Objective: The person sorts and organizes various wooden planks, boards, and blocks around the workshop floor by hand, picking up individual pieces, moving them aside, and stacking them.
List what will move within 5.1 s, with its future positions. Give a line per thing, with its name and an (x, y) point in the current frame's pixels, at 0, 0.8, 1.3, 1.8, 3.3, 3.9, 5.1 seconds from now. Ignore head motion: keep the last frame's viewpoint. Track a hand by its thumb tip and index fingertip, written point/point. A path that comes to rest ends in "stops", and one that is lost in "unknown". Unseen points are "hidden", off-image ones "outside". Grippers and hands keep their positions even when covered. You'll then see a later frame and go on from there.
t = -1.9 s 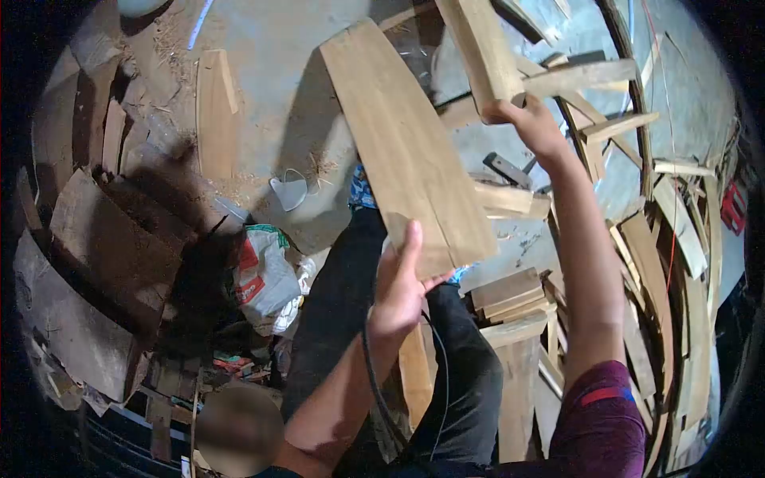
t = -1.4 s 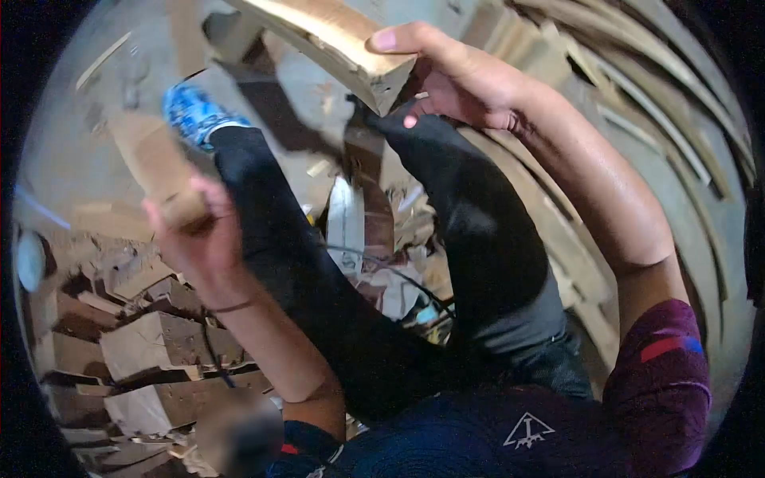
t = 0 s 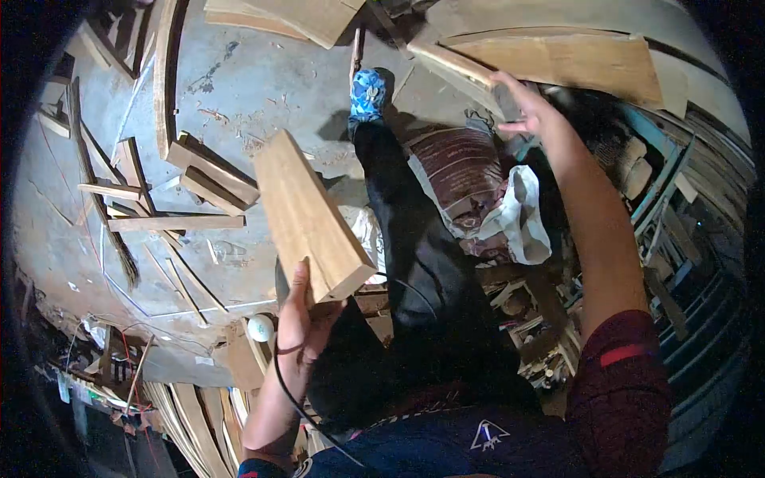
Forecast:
wide tapered wooden plank: (311, 215) (465, 104) (478, 79) (467, 80) (480, 14) stops
thick curved wooden plank: (460, 74) (517, 27) (516, 13) outside stops
left hand: (298, 264)/(317, 260) (461, 136)/(459, 151) (495, 100)/(476, 115) (487, 127)/(478, 117) (379, 184)/(372, 200) (390, 218)/(382, 226) (211, 287)/(218, 286)
right hand: (491, 76)/(496, 86) (506, 19)/(502, 36) outside/(523, 12) (490, 102)/(469, 112) (537, 43)/(525, 34) (520, 34)/(511, 33) (249, 269)/(242, 257)

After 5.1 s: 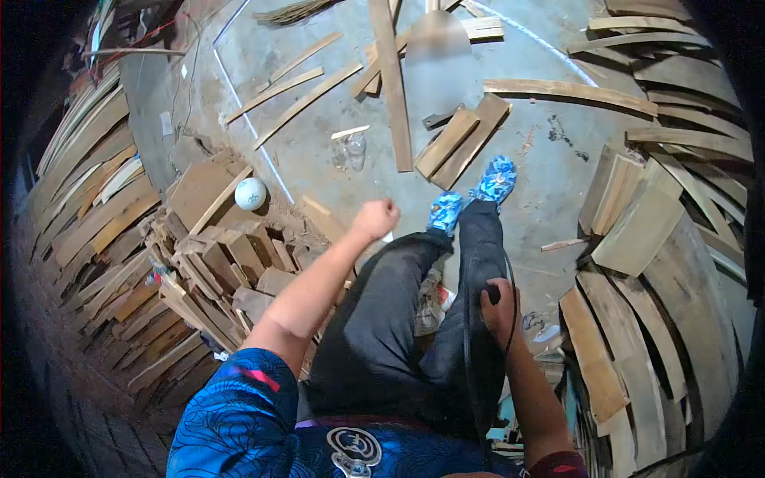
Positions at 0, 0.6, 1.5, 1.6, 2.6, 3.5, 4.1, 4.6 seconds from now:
long flat wooden slat: (391, 84) (391, 84) (362, 57) (348, 64) (256, 149) (262, 145) (289, 134) (307, 128)
thin curved wooden strip: (307, 104) (307, 104) (307, 104) (307, 104) (275, 126) (270, 141) (307, 144) (325, 138)
shorter curved wooden strip: (275, 93) (275, 93) (275, 93) (275, 93) (275, 93) (281, 99) (288, 134) (307, 122)
tapered wooden strip: (382, 60) (382, 60) (382, 60) (382, 60) (382, 60) (382, 60) (382, 60) (394, 40)
left hand: (396, 208)/(391, 209) (412, 199)/(402, 197) (339, 124)/(326, 116) (328, 115)/(308, 111) (258, 128)/(273, 130) (263, 127)/(271, 131) (288, 120)/(291, 121) (312, 119)/(314, 118)
right hand: (486, 292)/(492, 281) (434, 256)/(441, 249) (356, 113)/(361, 105) (346, 114)/(349, 103) (316, 110)/(321, 105) (311, 89)/(313, 88) (359, 82)/(353, 71) (377, 62)/(374, 56)

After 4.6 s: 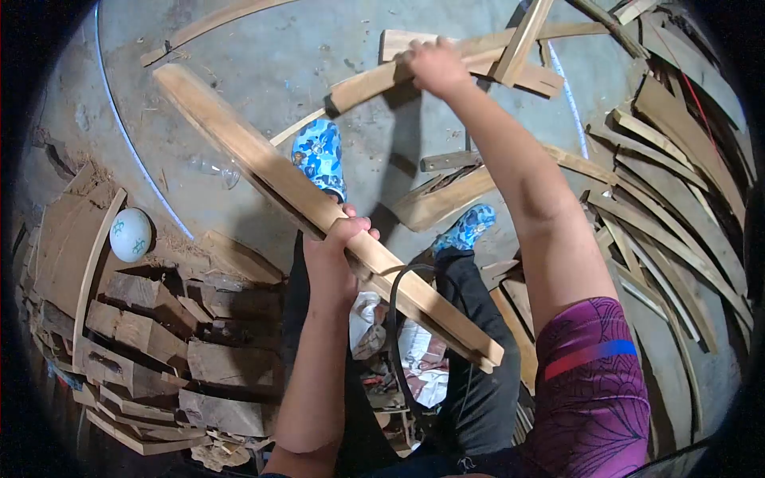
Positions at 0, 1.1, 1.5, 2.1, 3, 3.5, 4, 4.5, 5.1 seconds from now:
long flat wooden slat: (323, 221) hidden hidden (479, 260) (396, 262) (381, 295) (473, 182) (438, 185) (488, 220)
thin curved wooden strip: (317, 209) hidden hidden (390, 209) (298, 212) (254, 235) (335, 114) (304, 146) (430, 161)
shorter curved wooden strip: (299, 189) hidden hidden (421, 207) (332, 226) (282, 231) (392, 110) (353, 134) (463, 161)
tapered wooden strip: (460, 54) hidden hidden (415, 162) (391, 233) (337, 239) (415, 187) (391, 162) (456, 148)
thick curved wooden rail: (580, 165) (580, 165) (580, 165) (580, 165) (580, 165) (580, 165) (617, 220) (603, 201) (619, 211)

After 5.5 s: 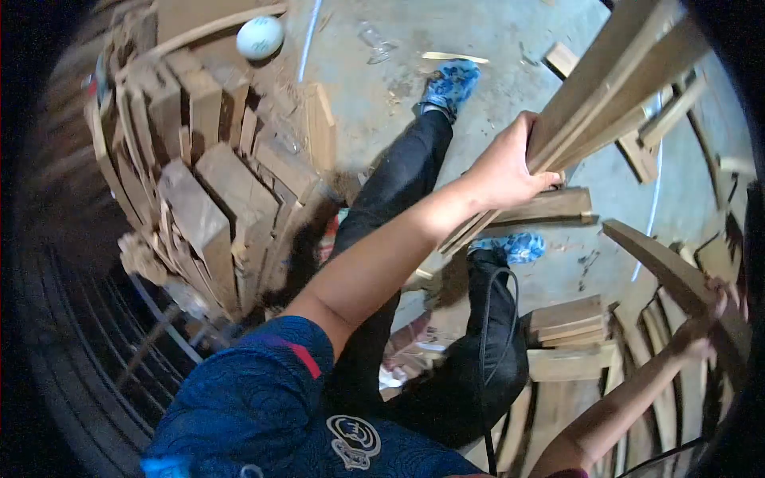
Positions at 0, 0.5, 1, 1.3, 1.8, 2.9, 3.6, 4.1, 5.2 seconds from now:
long flat wooden slat: (580, 102) (412, 61) (323, 111) (322, 159) hidden (292, 143) stops
thin curved wooden strip: (594, 102) (377, 71) (301, 114) (306, 155) hidden hidden hidden hidden hidden
shorter curved wooden strip: (622, 96) (389, 57) (299, 99) (300, 133) hidden hidden hidden hidden hidden
tapered wooden strip: (604, 134) (401, 109) (310, 118) (313, 153) hidden hidden hidden hidden hidden
thick curved wooden rail: (681, 277) (608, 143) (539, 49) (417, 92) hidden (313, 120) stops
short wooden block: (567, 212) (567, 212) (567, 212) (567, 212) (567, 212) (567, 212) (510, 182) (473, 170) hidden
longer dark-edged wooden block: (538, 207) (538, 207) (538, 207) (538, 207) (538, 207) (538, 207) (534, 207) (532, 210) (284, 142)
left hand: (557, 179)/(540, 125) (382, 144)/(352, 116) (311, 149)/(296, 138) (318, 170)/(303, 168) unknown
right hand: (719, 299)/(720, 284) (603, 155)/(600, 129) (454, 61)/(471, 60) (353, 106)/(354, 110) unknown

